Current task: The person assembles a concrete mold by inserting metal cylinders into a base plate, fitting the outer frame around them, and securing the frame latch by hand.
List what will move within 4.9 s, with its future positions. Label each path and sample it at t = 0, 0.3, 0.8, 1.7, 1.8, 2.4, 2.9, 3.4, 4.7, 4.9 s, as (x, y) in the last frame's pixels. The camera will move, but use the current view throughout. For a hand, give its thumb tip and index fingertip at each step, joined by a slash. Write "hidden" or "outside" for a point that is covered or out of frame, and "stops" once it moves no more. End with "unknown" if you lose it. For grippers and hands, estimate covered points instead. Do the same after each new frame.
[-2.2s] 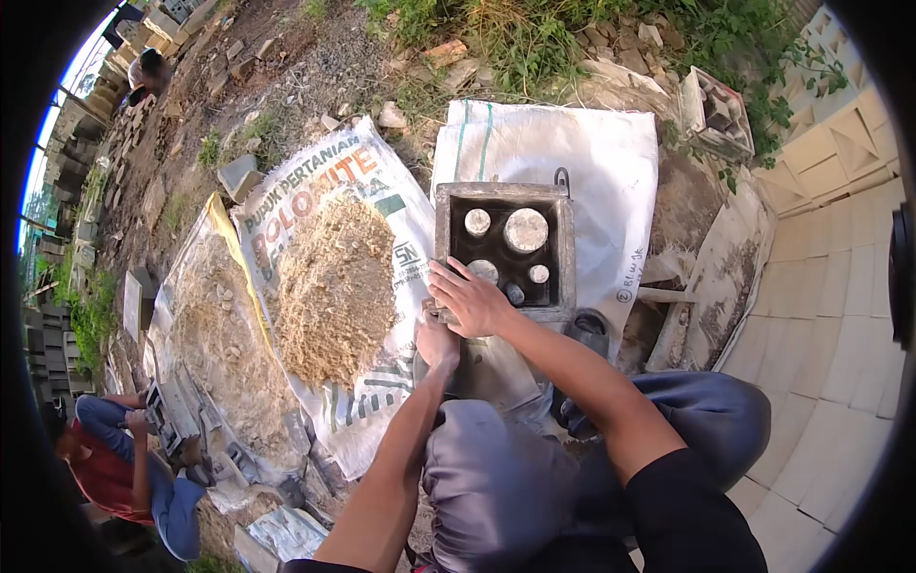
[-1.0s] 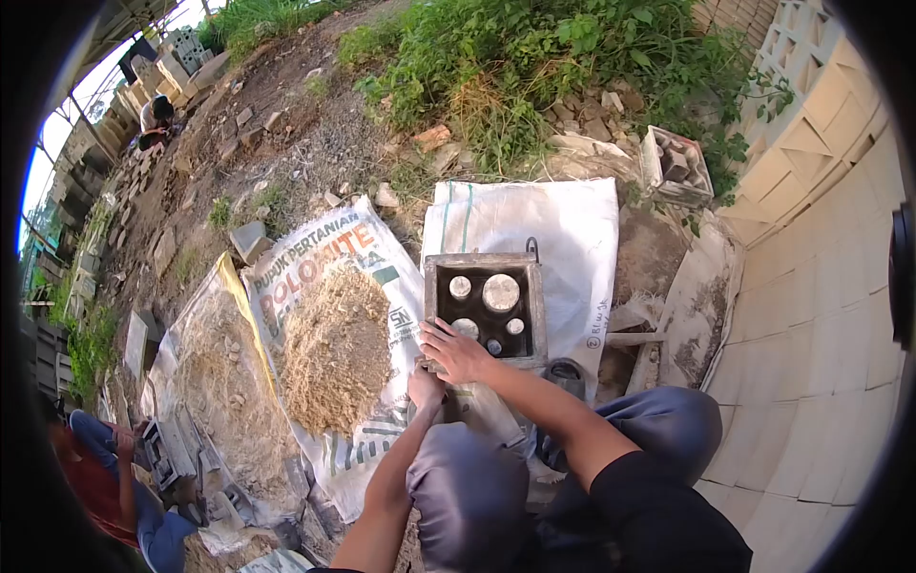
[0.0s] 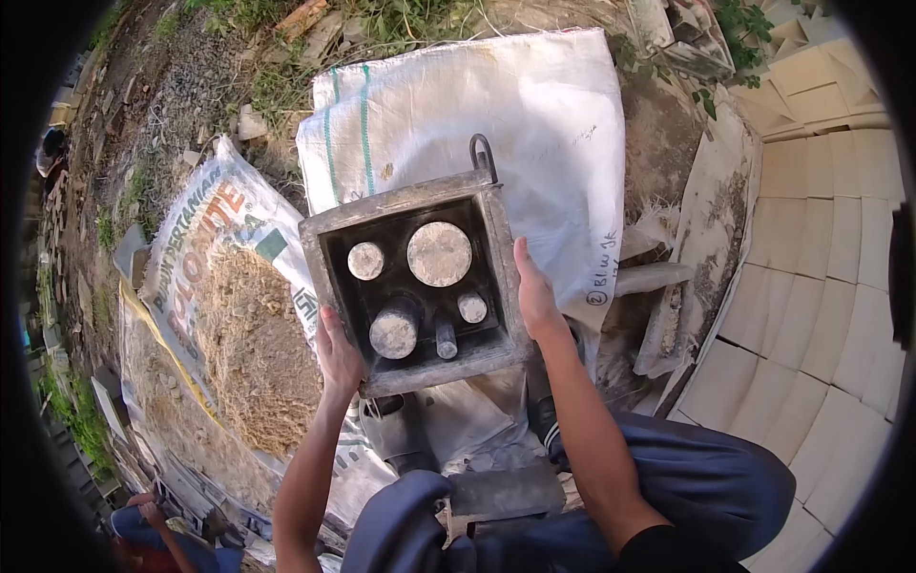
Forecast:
metal loop latch screw: (482, 155) (482, 155) (482, 155) (464, 160) (467, 161) (480, 156) stops
left hand: (328, 307)/(339, 300) (321, 309)/(338, 298) (353, 314)/(321, 298) (432, 192)/(418, 179) (435, 192)/(408, 193) (290, 233)/(283, 222) (307, 272)/(315, 265) (335, 265)/(317, 255) (452, 181)/(441, 166) (477, 185)/(455, 180)
right hand: (523, 237)/(509, 244) (524, 244)/(504, 247) (533, 235)/(507, 242) (448, 121)/(461, 154) (450, 121)/(465, 153) (514, 170)/(516, 178) (503, 236)/(501, 258) (523, 171)/(524, 180) (523, 164)/(531, 186) (510, 271)/(524, 287)

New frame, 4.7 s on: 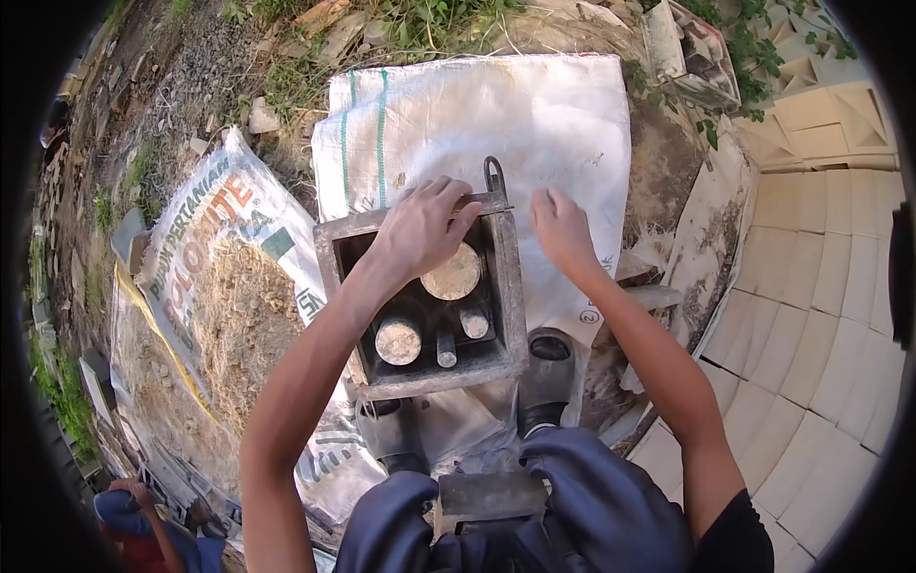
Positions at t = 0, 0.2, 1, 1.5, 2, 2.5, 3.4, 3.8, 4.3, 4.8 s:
square concrete mold frame: (424, 297) (423, 299) (423, 298) (409, 312) (420, 301) (421, 301) (418, 315) (424, 295) stops
metal loop latch screw: (368, 410) (368, 410) (368, 410) (368, 410) (363, 391) (364, 391) (367, 411) stops
left hand: (469, 202)/(459, 186) (492, 207)/(470, 199) (485, 204)/(468, 196) (367, 400)/(351, 365) (383, 396)/(363, 373) (389, 392)/(391, 388) (298, 302)/(282, 280) (316, 233)/(342, 227) (314, 233)/(340, 226) (366, 239)/(323, 222)
right hand: (535, 189)/(540, 209) (515, 289)/(526, 304) (513, 284)/(513, 294) (369, 375)/(349, 356) (346, 376)/(338, 351) (347, 377)/(339, 358) (527, 307)/(529, 279) (517, 311)/(512, 290) (521, 306)/(515, 288) (517, 306)/(520, 286)

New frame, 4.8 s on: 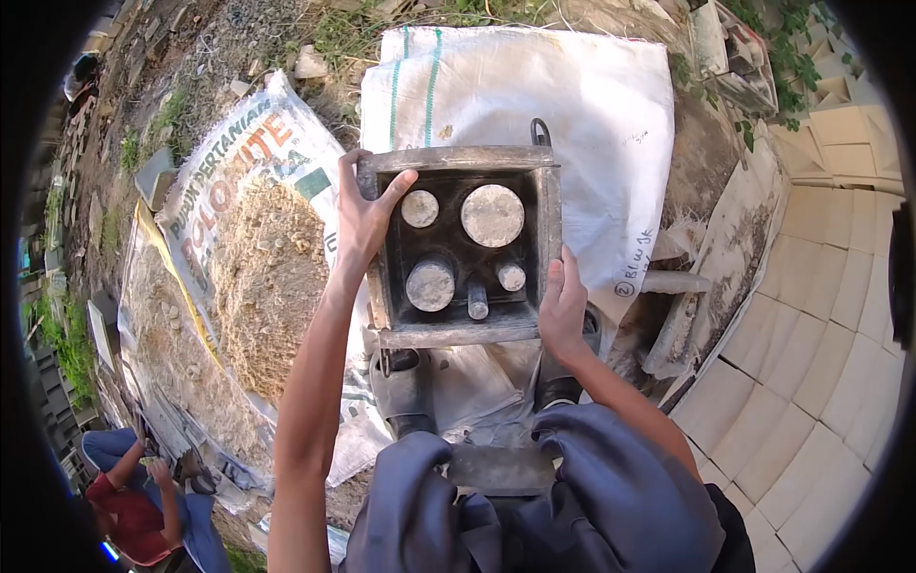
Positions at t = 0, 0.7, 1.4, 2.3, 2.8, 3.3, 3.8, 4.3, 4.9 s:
left hand: (413, 172)/(368, 157) (417, 163)/(383, 160) (425, 169)/(390, 158) (360, 216)/(383, 205) (345, 227)/(361, 215) (383, 247)/(394, 234) (370, 336)/(370, 318) (375, 330)/(395, 335) (381, 336)/(394, 340)
right hand: (556, 262)/(559, 245) (548, 254)/(549, 237) (485, 169)/(513, 149) (562, 239)/(547, 237) (558, 237)/(567, 213) (402, 360)/(360, 294) (403, 358)/(369, 304) (405, 354)/(369, 303) unknown

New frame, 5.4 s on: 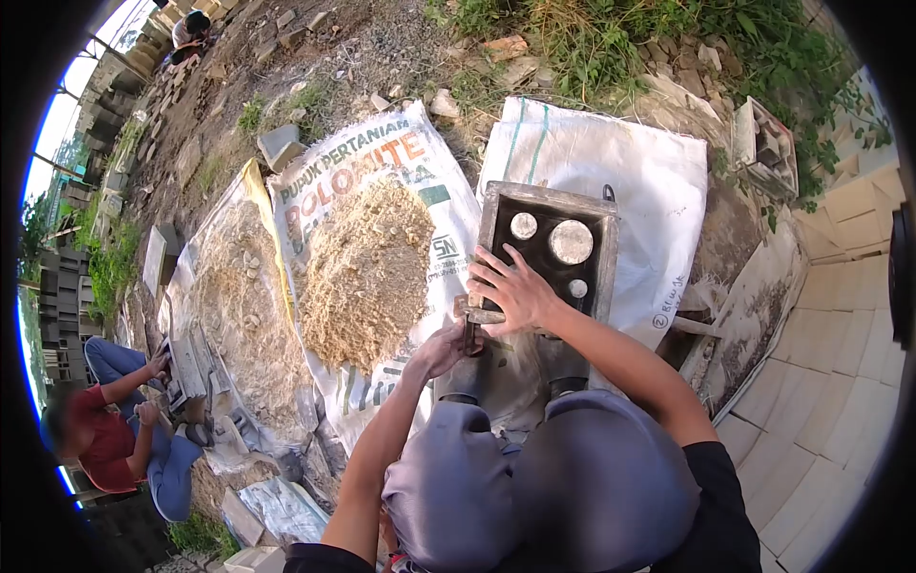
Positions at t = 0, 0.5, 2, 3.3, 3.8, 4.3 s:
left hand: (465, 323)/(481, 328) (469, 321)/(479, 325) (480, 315)/(474, 308) (474, 323)/(467, 317) (574, 185)/(561, 175) (584, 191)/(559, 206)
right hand: (487, 329)/(472, 282) (488, 328)/(473, 282) (486, 328)/(473, 281) (488, 328)/(475, 283) (616, 172)/(621, 171) (599, 174)/(589, 181)

